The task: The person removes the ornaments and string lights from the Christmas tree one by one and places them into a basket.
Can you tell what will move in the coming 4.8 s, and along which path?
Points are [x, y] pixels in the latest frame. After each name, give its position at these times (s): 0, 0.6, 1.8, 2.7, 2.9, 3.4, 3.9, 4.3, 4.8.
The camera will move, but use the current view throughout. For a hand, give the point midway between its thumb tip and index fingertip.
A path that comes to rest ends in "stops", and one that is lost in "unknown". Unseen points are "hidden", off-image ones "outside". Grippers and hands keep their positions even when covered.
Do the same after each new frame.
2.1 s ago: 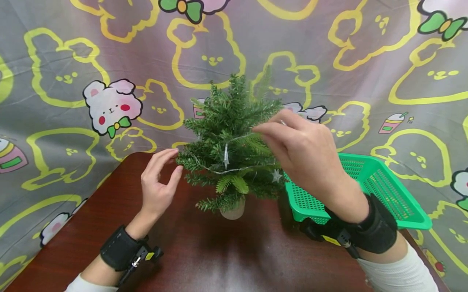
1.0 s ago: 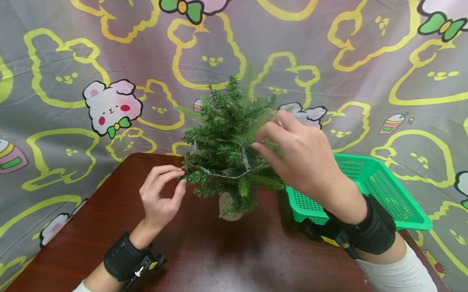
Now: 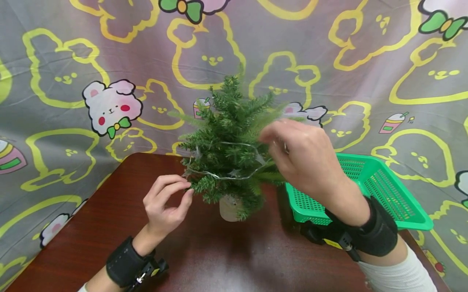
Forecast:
left hand: [189, 187] [199, 195] [207, 200] [175, 159] [179, 159] [183, 165] [189, 176] [193, 180] [195, 183]
right hand: [269, 139] [266, 143] [253, 145] [252, 147] [253, 147] [257, 151] [261, 145] [266, 144] [254, 164]

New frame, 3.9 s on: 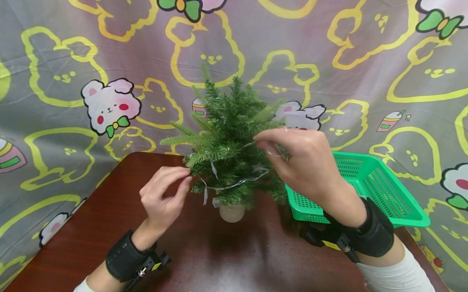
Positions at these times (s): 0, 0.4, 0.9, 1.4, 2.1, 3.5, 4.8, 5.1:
star string lights: [251, 169] [248, 168] [241, 165] [242, 167] [243, 171] [247, 170] [251, 179] [254, 178]
left hand: [188, 174] [192, 178] [194, 181] [200, 185] [167, 151] [163, 147] [164, 158] [165, 162]
right hand: [260, 144] [265, 142] [253, 162] [257, 162] [249, 175] [263, 167] [260, 183] [263, 177]

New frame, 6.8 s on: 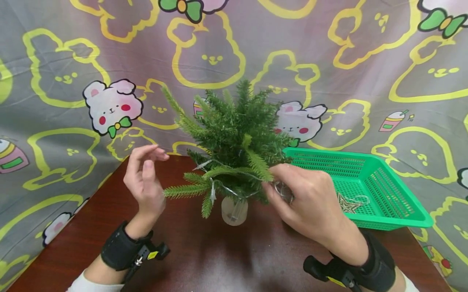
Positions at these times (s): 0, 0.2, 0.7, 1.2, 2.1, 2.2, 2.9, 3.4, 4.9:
left hand: [154, 151] [161, 133] [175, 120] [175, 129] [175, 143] [175, 145] [186, 157] [167, 137] [179, 148]
right hand: [265, 181] [266, 183] [264, 182] [269, 178] [275, 180] [275, 176] [259, 178] [248, 186] [278, 171]

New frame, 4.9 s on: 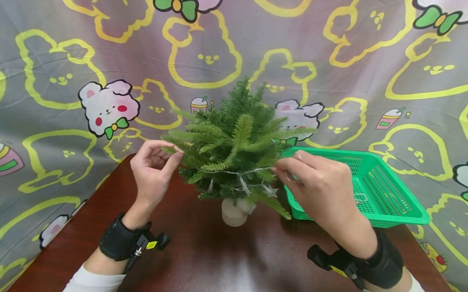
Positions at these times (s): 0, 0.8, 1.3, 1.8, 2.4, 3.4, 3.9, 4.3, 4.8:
star string lights: [252, 172] [253, 177] [253, 181] [254, 182] [253, 184] [254, 186] [254, 182] stops
left hand: [176, 148] [187, 170] [198, 178] [186, 169] [155, 124] [198, 116] [195, 123] [189, 131] [188, 141]
right hand: [275, 170] [287, 166] [274, 184] [266, 184] [264, 186] [267, 190] [270, 185] [275, 183] [287, 170]

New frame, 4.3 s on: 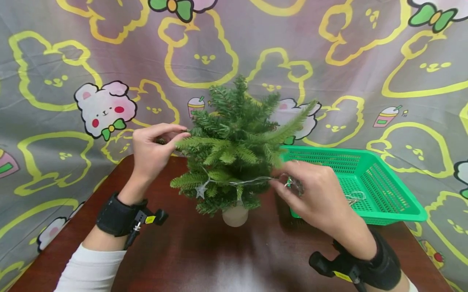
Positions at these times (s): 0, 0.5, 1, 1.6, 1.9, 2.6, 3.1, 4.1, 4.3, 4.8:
left hand: [186, 131] [185, 141] [188, 148] [189, 147] [190, 148] [186, 138] [181, 118] [189, 133] [188, 135] [193, 142]
right hand: [272, 182] [284, 169] [292, 164] [281, 193] [277, 183] [268, 192] [259, 196] [268, 186] [274, 183] [284, 175]

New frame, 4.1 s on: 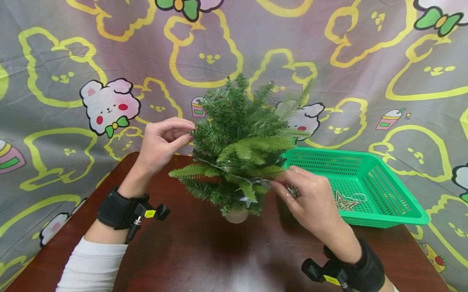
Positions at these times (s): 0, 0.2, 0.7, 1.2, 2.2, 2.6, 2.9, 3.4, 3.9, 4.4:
star string lights: [257, 181] [259, 181] [261, 180] [264, 176] [267, 176] [264, 187] [257, 191] [256, 186] stops
left hand: [193, 132] [193, 135] [197, 141] [201, 146] [204, 149] [206, 150] [208, 151] [209, 152] [208, 145] [190, 124]
right hand: [271, 186] [276, 183] [286, 176] [284, 177] [288, 174] [282, 180] [275, 187] [264, 190] [262, 192] [263, 186]

